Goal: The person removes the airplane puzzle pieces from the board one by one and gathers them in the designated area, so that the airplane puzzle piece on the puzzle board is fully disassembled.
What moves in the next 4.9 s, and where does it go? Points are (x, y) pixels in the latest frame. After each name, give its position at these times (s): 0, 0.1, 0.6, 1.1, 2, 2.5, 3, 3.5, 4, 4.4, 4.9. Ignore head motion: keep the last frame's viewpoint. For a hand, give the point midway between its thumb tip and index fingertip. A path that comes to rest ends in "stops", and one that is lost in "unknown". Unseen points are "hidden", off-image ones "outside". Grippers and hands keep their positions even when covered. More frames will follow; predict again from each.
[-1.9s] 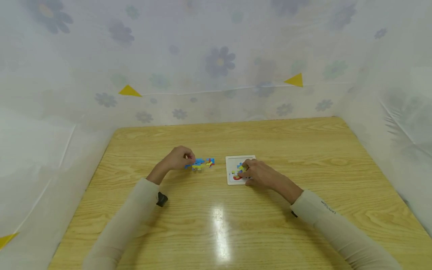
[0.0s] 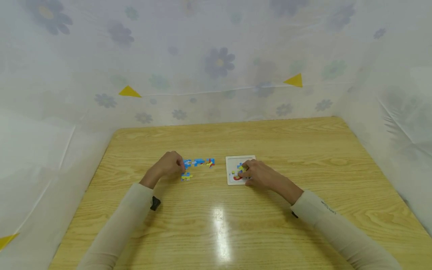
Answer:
left hand: (185, 171) (187, 169) (200, 162) (218, 159) (239, 167) (243, 171) (243, 170) (244, 170) (243, 162) (244, 163) (237, 163)
right hand: (244, 181) (244, 181) (245, 181) (250, 181) stops

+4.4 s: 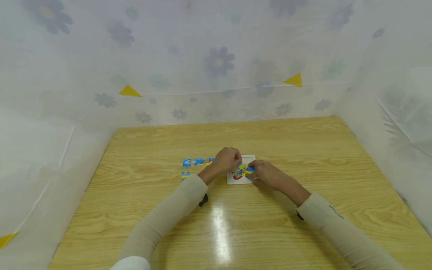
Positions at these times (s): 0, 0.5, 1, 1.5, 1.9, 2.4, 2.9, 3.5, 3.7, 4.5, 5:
yellow airplane body puzzle piece: (240, 170) (236, 170) (219, 170) (207, 171) (199, 173) stops
left hand: (243, 162) (236, 162) (219, 163) (207, 164) (200, 166) (200, 168) (201, 168) (203, 163) (208, 161) (230, 158) (241, 160)

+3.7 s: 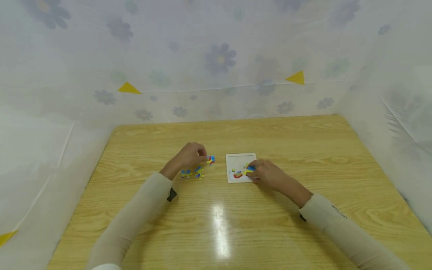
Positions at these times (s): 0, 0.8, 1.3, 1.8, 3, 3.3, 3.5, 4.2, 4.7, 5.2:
blue airplane nose puzzle piece: (250, 168) (250, 168) (250, 168) (250, 168) (252, 168) (252, 167) (251, 166) (249, 165) (237, 163) (223, 167)
left hand: (208, 159) (231, 156) (242, 159) (248, 165) (250, 168) (250, 166) (249, 162) (247, 160) (235, 158) (223, 162)

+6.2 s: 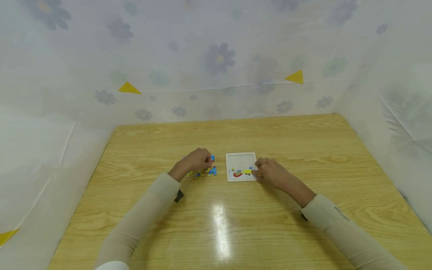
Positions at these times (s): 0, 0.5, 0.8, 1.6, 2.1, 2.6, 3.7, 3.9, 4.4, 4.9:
left hand: (212, 167) (210, 164) (211, 160) (230, 168) (237, 172) (236, 173) (236, 168) (236, 166) (236, 166) (227, 164)
right hand: (258, 178) (258, 178) (258, 177) (254, 176) (249, 175) stops

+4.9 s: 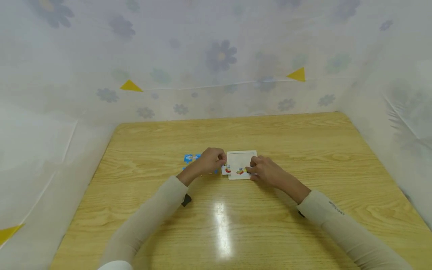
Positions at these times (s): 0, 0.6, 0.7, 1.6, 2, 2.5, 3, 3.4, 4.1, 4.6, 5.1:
white corner puzzle piece with red patch: (226, 170) (206, 172) (205, 172) (188, 180) (186, 184) stops
left hand: (228, 163) (208, 165) (205, 165) (189, 173) (189, 176) (188, 177) (189, 173) (199, 169) (230, 160) (239, 167) (243, 173)

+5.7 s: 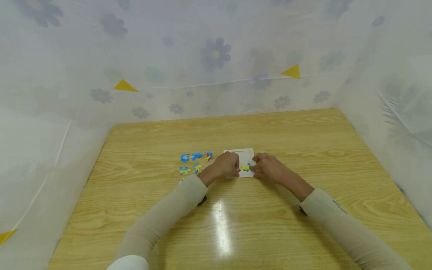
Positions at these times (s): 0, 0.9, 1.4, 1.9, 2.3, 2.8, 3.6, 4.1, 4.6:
white edge puzzle piece with yellow and red patches: (242, 170) (242, 170) (241, 170) (231, 167) (219, 168) (205, 175) (199, 183) stops
left hand: (239, 172) (239, 165) (238, 166) (229, 163) (217, 164) (203, 170) (198, 179) (197, 179) (205, 173)

